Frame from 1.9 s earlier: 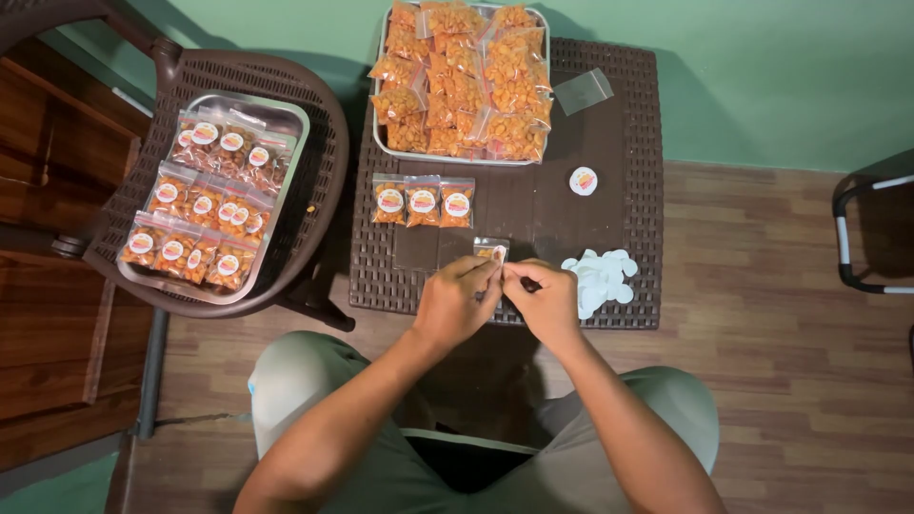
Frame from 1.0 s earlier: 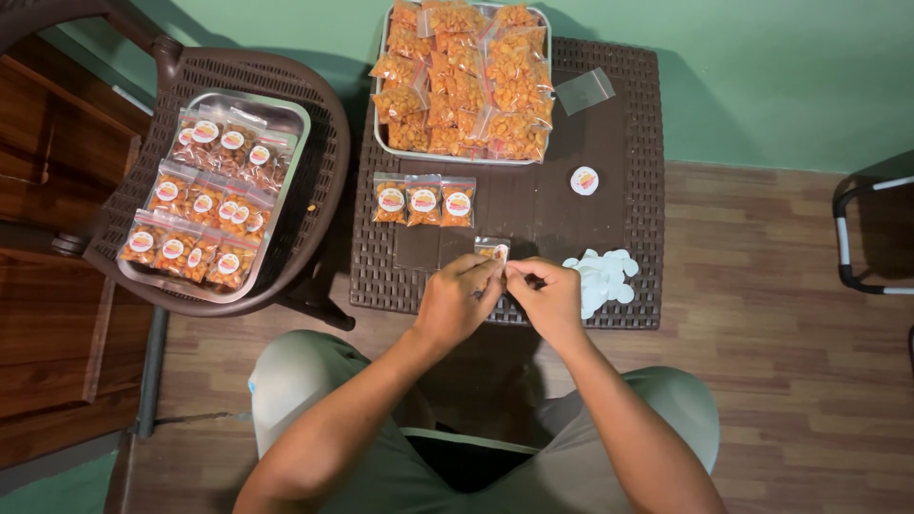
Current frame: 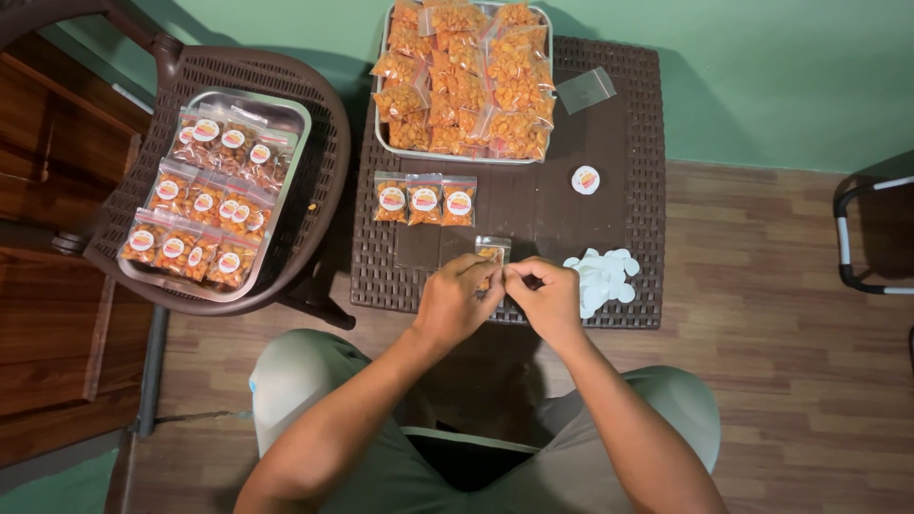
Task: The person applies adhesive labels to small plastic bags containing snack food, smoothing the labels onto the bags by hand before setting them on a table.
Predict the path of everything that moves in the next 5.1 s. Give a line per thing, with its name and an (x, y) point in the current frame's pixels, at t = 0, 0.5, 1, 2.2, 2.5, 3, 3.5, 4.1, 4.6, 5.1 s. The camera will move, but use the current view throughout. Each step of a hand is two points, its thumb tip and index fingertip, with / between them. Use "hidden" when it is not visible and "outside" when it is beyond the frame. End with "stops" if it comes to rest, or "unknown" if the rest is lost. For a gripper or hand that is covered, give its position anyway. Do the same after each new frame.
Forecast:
left hand: (498, 274)/(500, 269) (504, 274)/(505, 269) (498, 275)/(499, 271) (494, 270)/(496, 269) (493, 268)/(494, 266) (488, 267)/(486, 262) (489, 268)/(491, 265) (501, 271)/(502, 269) (501, 265)/(506, 255) (491, 254)/(496, 262)
right hand: (505, 274)/(502, 269) (509, 272)/(504, 268) (505, 273)/(502, 269) (515, 271)/(511, 264) (517, 270)/(513, 263) (524, 261)/(521, 249) (503, 269)/(498, 255) (510, 259)/(514, 253) (506, 268)/(510, 265) (516, 263)/(520, 263)

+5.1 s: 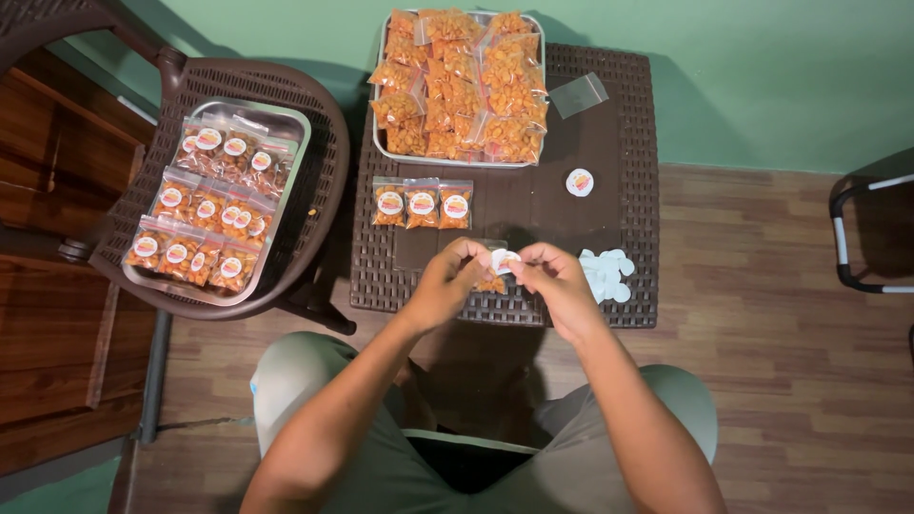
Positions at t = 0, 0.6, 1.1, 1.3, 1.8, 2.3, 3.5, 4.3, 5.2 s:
round printed sticker label: (507, 261) (533, 225) (556, 210) (601, 213) (615, 223) (516, 253) (490, 267) stops
white round sticker backing: (497, 261) (489, 248) (531, 262) (587, 259) (606, 260) hidden hidden hidden hidden
left hand: (487, 257)/(492, 264) (474, 252)/(480, 252) (501, 269)/(501, 270) (494, 263)/(494, 263) (490, 258)/(487, 254) (485, 258)/(481, 249) (474, 272)/(475, 267) stops
right hand: (512, 265)/(516, 265) (535, 254)/(544, 235) (537, 264)/(564, 215) (587, 270)/(606, 222) (595, 271)/(619, 231) (526, 259)/(528, 253) (499, 272)/(506, 249) stops

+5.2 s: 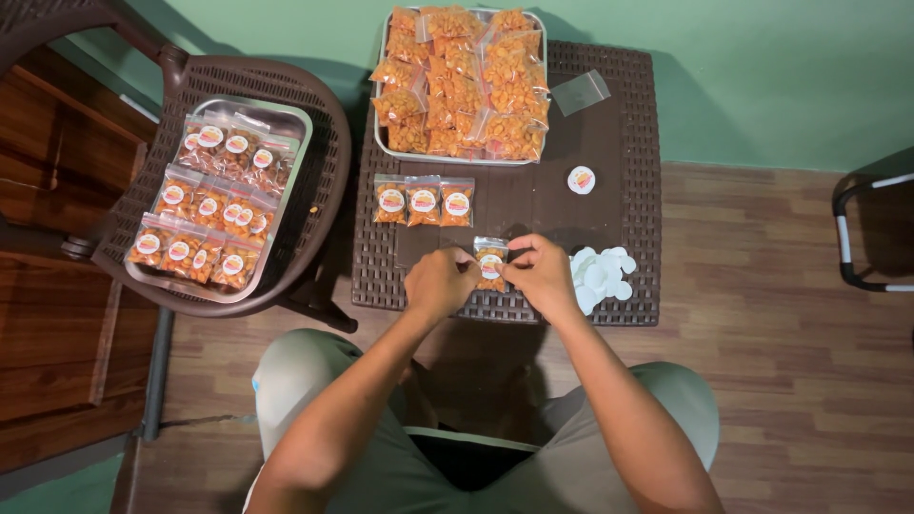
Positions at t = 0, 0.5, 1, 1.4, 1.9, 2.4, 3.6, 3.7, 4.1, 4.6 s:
small zip bag of orange snacks: (491, 266) (492, 266) (492, 264) (491, 265) (491, 266) (506, 239) (487, 203) stops
round printed sticker label: (490, 267) (491, 266) (492, 265) (491, 263) (491, 266) (504, 240) (487, 205) (486, 204) (486, 200) (485, 197)
left hand: (476, 270)/(475, 269) (474, 272)/(468, 272) (482, 307)/(478, 260) (485, 321)/(478, 265) (493, 327)/(480, 269) (484, 271)/(469, 223) (453, 249)/(422, 199) (453, 249)/(421, 202) (448, 244)/(417, 193) (448, 262)/(422, 210)
right hand: (501, 272)/(507, 250) (500, 268)/(510, 249) (510, 306)/(507, 261) (506, 312)/(501, 269) (507, 300)/(502, 270) (502, 264)/(502, 248) (470, 233)/(469, 220) (470, 231)/(469, 218) (474, 229)/(471, 217) (474, 249)/(471, 233)

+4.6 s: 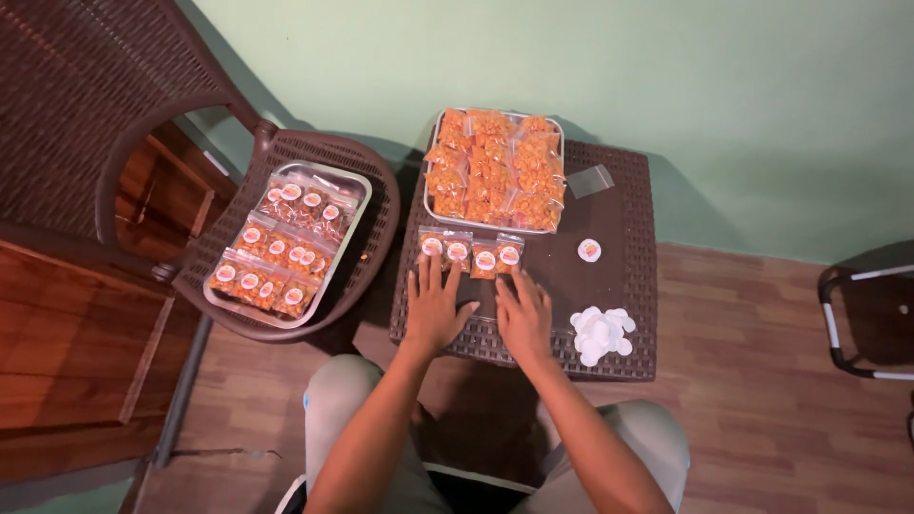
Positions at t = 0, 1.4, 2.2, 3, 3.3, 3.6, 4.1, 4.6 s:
small zip bag of orange snacks: hidden hidden hidden (499, 287) (504, 308) (505, 311) (509, 310) (511, 317)
left hand: (475, 306)/(458, 261) (494, 294)/(476, 254) (505, 229)/(503, 198) (513, 298)/(501, 291) (521, 319)/(515, 315) (515, 324)/(506, 318) (505, 304)/(504, 299) (503, 315)/(502, 307)
right hand: (499, 296)/(498, 283) (505, 298)/(508, 265) (531, 223)/(542, 198) (527, 301)/(521, 298) (519, 317)/(525, 306) (521, 315)/(517, 314) (522, 312)/(520, 315) (521, 322)/(519, 322)

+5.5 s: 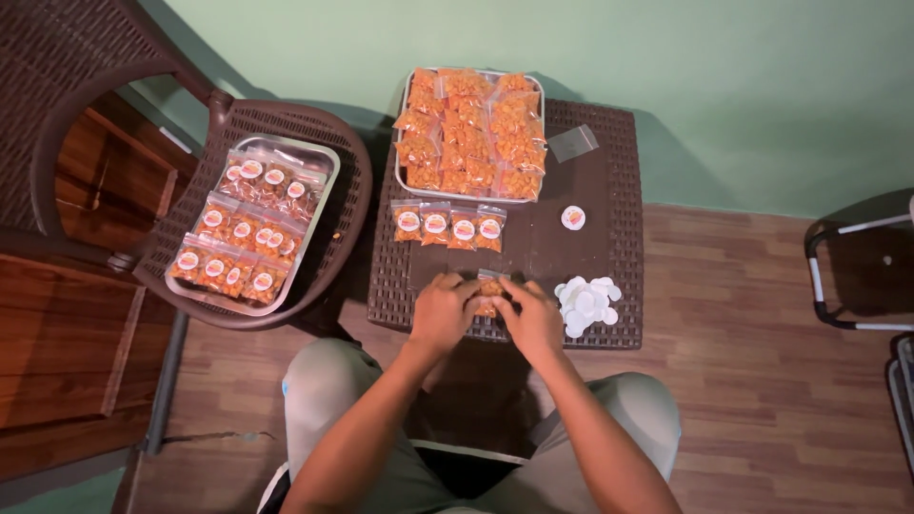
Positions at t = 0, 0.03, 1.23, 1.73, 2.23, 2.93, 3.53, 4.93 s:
round printed sticker label: (573, 217) (573, 217) (569, 219) (570, 219) (570, 218) (495, 271) (487, 289) (490, 280)
left hand: (480, 300)/(480, 286) (480, 299)/(480, 283) (476, 277)/(473, 267) (477, 275)/(471, 266) (479, 276)/(471, 265) (479, 272)/(486, 269) (484, 285)/(487, 273) (497, 294)/(491, 272)
right hand: (498, 300)/(502, 281) (499, 296)/(505, 278) (560, 229)/(573, 232) (559, 228)/(579, 233) (572, 227)/(572, 219) (498, 280)/(495, 279) (506, 296)/(500, 291) (501, 294)/(494, 285)

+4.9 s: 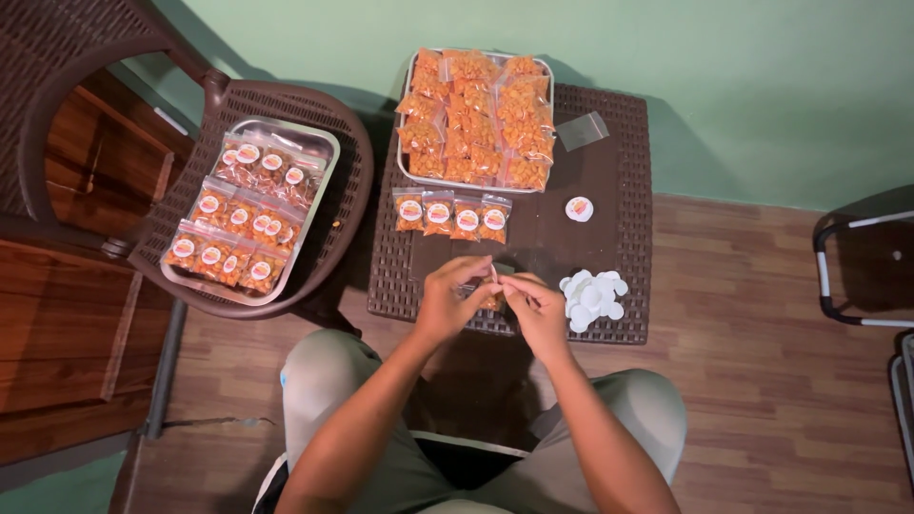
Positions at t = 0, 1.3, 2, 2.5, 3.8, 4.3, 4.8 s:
round printed sticker label: (494, 274) (500, 284) (501, 277) (503, 276) (517, 294) stops
left hand: (501, 287)/(495, 264) (501, 294)/(505, 275) (503, 288)/(504, 265) (493, 277)/(502, 269) (509, 298)/(515, 295) stops
right hand: (505, 288)/(498, 278) (502, 295)/(500, 287) (508, 286)/(507, 276) (511, 281)/(514, 277) (518, 290)/(515, 295) stops

